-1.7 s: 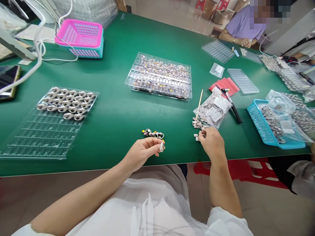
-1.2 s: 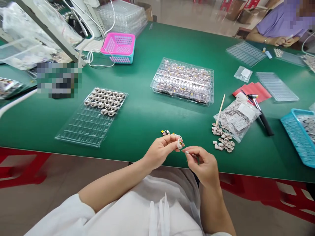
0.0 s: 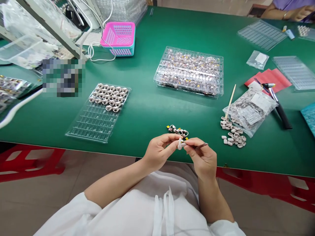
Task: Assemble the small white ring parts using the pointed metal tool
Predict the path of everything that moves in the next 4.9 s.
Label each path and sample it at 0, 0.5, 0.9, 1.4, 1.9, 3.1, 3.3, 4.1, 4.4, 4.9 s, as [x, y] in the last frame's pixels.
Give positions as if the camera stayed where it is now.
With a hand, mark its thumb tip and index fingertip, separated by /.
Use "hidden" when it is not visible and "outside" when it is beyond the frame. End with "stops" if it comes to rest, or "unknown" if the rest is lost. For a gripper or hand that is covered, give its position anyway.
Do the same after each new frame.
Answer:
metal tweezers: [199, 146] [202, 148] [203, 147] [202, 144] [199, 145] hidden hidden [201, 170] [193, 159] [182, 161]
white ring assembly: [181, 144] [182, 145] [183, 145] [184, 145] [185, 149] [184, 158] [190, 157] [185, 161] [185, 155] [180, 150]
left hand: [180, 142]/[181, 140] [180, 143]/[183, 140] [181, 144]/[185, 139] [180, 144]/[185, 140] [182, 150]/[188, 144] [186, 153]/[178, 144] [186, 167]/[186, 138] [186, 169]/[192, 150] [184, 163]/[191, 143] [179, 146]/[178, 146]
right hand: [186, 147]/[185, 144] [186, 146]/[185, 144] [186, 147]/[186, 143] [187, 144]/[186, 140] [186, 148]/[184, 142] [183, 157]/[177, 148] [186, 156]/[181, 147] [182, 160]/[177, 158] [181, 154]/[178, 151] [182, 153]/[182, 141]

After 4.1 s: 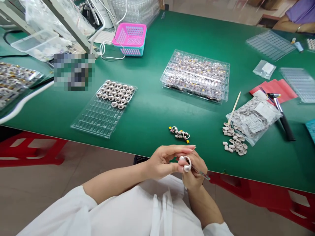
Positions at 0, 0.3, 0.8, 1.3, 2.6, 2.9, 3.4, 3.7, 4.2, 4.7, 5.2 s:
metal tweezers: [201, 174] [193, 162] [183, 163] [182, 162] [187, 161] [194, 161] [189, 135] [199, 139] [199, 144] [199, 152] [198, 147]
white ring assembly: [186, 163] [186, 157] [181, 151] [180, 155] [100, 97] [108, 103] stops
white ring assembly: [187, 136] [187, 136] [187, 136] [187, 136] [187, 136] [187, 136] [185, 134] [188, 137] [187, 150] stops
left hand: [186, 171]/[194, 153] [185, 165]/[192, 146] [181, 148]/[179, 148] [184, 153]/[177, 153] [100, 98]/[101, 99] [106, 105]/[109, 104] [155, 134]/[163, 130] [178, 143]/[184, 137] [181, 148]/[190, 147] [181, 150]/[187, 145] [182, 149]/[185, 143]
right hand: [182, 162]/[177, 160] [182, 156]/[179, 152] [183, 155]/[184, 143] [180, 159]/[179, 147] [180, 158]/[175, 153] [185, 156]/[180, 151] [187, 138]/[187, 137] [190, 140]/[193, 141] [192, 148]/[191, 145] [192, 150]/[189, 149] [190, 150]/[187, 149]

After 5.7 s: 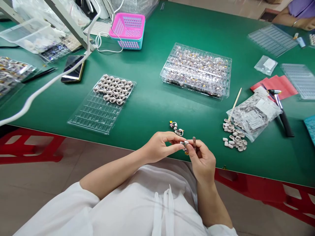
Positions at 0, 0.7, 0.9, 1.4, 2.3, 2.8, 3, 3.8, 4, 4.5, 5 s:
metal tweezers: [194, 144] [192, 148] [192, 151] [191, 149] [190, 152] [189, 153] [194, 151] [199, 150] [199, 151] [197, 151] [194, 154]
white ring assembly: [186, 146] [185, 146] [184, 146] [182, 147] [177, 154] [180, 151] [184, 148] stops
left hand: [184, 146]/[187, 143] [186, 148]/[185, 142] [185, 148]/[186, 145] [184, 149]/[185, 146] [179, 161]/[178, 150] [184, 158]/[177, 146] [188, 154]/[182, 148] [187, 151]/[188, 145] [188, 151]/[188, 147] stops
right hand: [188, 147]/[187, 143] [187, 149]/[187, 147] [185, 150]/[185, 148] [186, 151]/[184, 147] [180, 158]/[177, 155] [183, 154]/[181, 151] [187, 151]/[186, 148] stops

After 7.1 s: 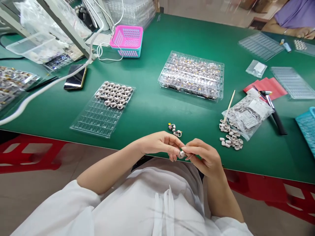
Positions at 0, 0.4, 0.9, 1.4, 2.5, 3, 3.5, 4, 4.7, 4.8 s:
metal tweezers: [189, 157] [184, 163] [190, 154] [195, 148] [194, 142] [192, 148] [194, 143] [189, 147] [188, 140] [188, 139]
white ring assembly: [182, 154] [181, 158] [181, 158] [183, 151] [182, 145] [181, 145] [181, 144] [178, 144] [181, 141] [181, 141]
left hand: [181, 154]/[186, 152] [178, 162]/[182, 157] [183, 160]/[186, 160] [179, 149]/[191, 151] [185, 143]/[183, 140] [183, 147]/[184, 144] [186, 143]/[183, 140] [183, 147]/[181, 143] [182, 147]/[186, 142] [181, 145]/[184, 140]
right hand: [189, 153]/[182, 150] [188, 157]/[180, 155] [196, 154]/[192, 151] [188, 151]/[186, 151] [186, 145]/[185, 145] [186, 147]/[185, 147] [186, 145]/[186, 145] [182, 148]/[180, 147] [182, 142]/[183, 145] [182, 142]/[183, 145]

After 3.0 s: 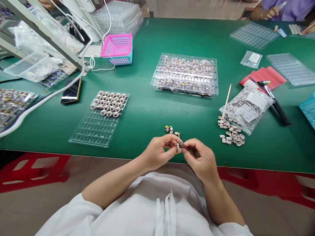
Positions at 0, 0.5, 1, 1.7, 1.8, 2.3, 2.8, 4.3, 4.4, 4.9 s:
metal tweezers: [190, 149] [191, 144] [186, 149] [186, 141] [185, 141] [184, 142] [185, 144] [172, 162] [172, 163] [205, 146]
white ring assembly: [179, 147] [178, 146] [175, 147] [179, 143] [179, 143] [177, 143] [177, 143] [174, 148] [174, 149] [172, 147]
left hand: [180, 149]/[181, 146] [182, 146]/[180, 142] [180, 149]/[179, 145] [179, 149]/[183, 143] [178, 147]/[181, 141] [176, 147]/[178, 145] [177, 147]/[176, 145] [174, 149]/[175, 151] [174, 151]/[175, 152] [175, 147]/[176, 145]
right hand: [183, 149]/[183, 149] [183, 147]/[184, 147] [180, 150]/[177, 149] [180, 145]/[181, 147] [180, 144]/[181, 146] [179, 144]/[179, 146] [180, 147]/[178, 148] [179, 157]/[170, 154] [180, 158]/[171, 155] [198, 147]/[192, 143]

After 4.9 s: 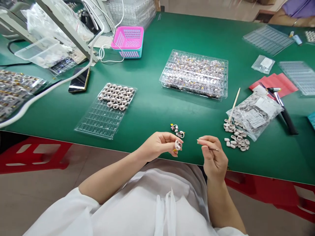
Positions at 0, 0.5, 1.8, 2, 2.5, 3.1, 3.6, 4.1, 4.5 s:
metal tweezers: [212, 148] [213, 150] [209, 158] [208, 164] [209, 165] [208, 166] [208, 166] [207, 165] [209, 162]
right hand: [204, 148]/[198, 143] [204, 148]/[201, 144] [195, 154]/[194, 150] [192, 159]/[192, 156] [194, 158]/[196, 154] [192, 158]/[195, 153] [192, 157]/[195, 151] [191, 157]/[194, 151] [194, 156]/[197, 151]

